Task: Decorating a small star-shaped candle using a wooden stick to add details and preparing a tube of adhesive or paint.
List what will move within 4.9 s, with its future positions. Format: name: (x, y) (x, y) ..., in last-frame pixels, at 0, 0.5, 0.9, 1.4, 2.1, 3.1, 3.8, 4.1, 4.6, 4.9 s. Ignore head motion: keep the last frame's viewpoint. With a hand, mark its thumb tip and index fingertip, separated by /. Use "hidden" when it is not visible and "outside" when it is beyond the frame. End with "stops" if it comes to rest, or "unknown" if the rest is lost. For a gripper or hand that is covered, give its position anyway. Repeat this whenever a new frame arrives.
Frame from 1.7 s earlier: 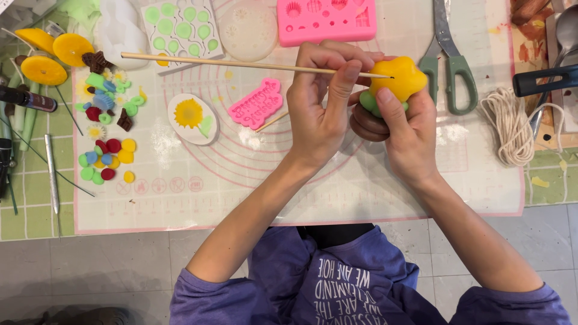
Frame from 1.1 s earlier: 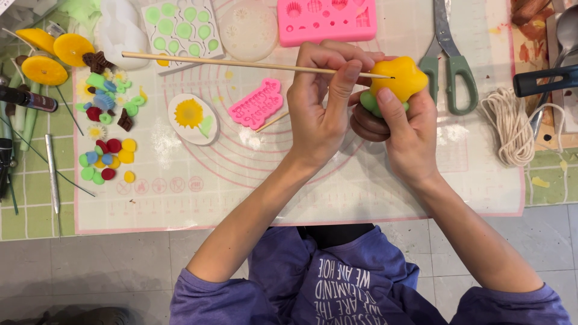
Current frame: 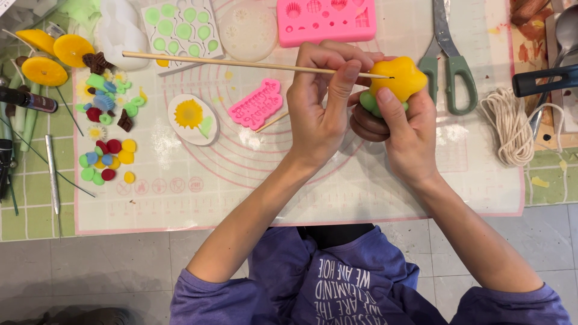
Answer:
long wooden stick: (257, 65) (257, 66) (257, 67) (258, 67) (252, 70) outside outside outside outside outside
yellow star-shaped candle with green and brown base: (387, 93) (387, 92) (387, 93) (387, 94) (404, 84) (375, 39) (380, 36) (381, 35) (387, 62) (406, 91)
left hand: (353, 66)/(344, 74) (352, 67)/(343, 74) (353, 68)/(344, 75) (353, 66)/(343, 75) (322, 54)/(314, 63) outside outside outside outside outside/(365, 11)
right hand: (389, 90)/(381, 65) (387, 91)/(380, 65) (388, 91)/(379, 67) (388, 91)/(378, 68) (405, 78)/(394, 56) (374, 32)/(358, 22) (382, 27)/(363, 18) (380, 28)/(359, 21) (385, 61)/(363, 43) (407, 88)/(386, 58)

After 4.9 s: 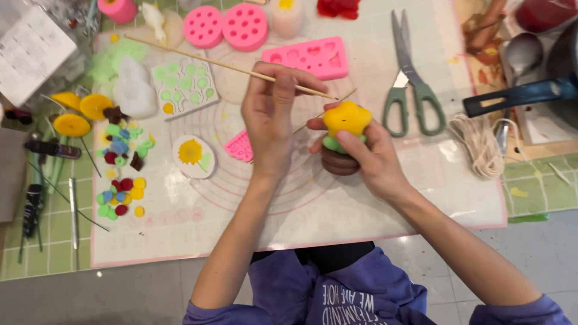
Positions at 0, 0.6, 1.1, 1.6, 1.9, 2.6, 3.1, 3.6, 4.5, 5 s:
long wooden stick: (233, 69) (233, 85) (238, 91) (243, 93) stops
left hand: (285, 73)/(295, 82) (313, 101)/(313, 109) (319, 102)/(316, 110) (326, 103)/(321, 109) (327, 104)/(321, 109) (327, 105)/(322, 110) (327, 106)/(322, 107) (326, 105)/(321, 106) (324, 106)/(321, 111) (323, 105)/(320, 111)
right hand: (343, 130)/(327, 110) (341, 137)/(338, 118) (337, 132)/(334, 117) (336, 129)/(332, 117) stops

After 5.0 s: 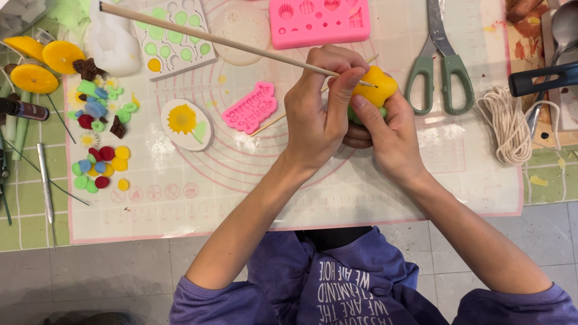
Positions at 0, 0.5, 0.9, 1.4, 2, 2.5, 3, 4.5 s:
long wooden stick: (247, 49) (248, 49) (248, 68) (270, 98) (270, 98) (279, 116) (286, 119) (281, 110)
left hand: (356, 70)/(349, 76) (357, 70)/(349, 77) (362, 76)/(352, 75) (372, 83)/(360, 81) (371, 83)/(358, 82) (376, 87)/(360, 85) stops

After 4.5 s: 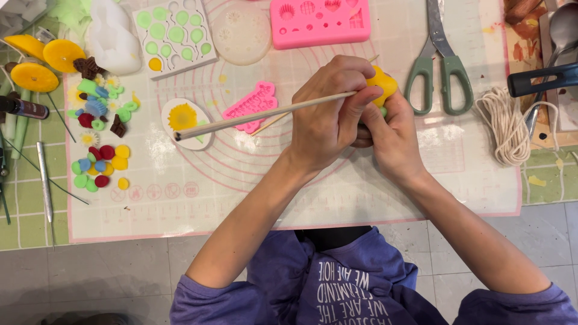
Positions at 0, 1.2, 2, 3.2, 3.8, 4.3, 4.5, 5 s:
long wooden stick: (282, 110) (237, 71) (236, 74) (243, 76) stops
left hand: (380, 88)/(362, 85) (360, 74)/(352, 74) stops

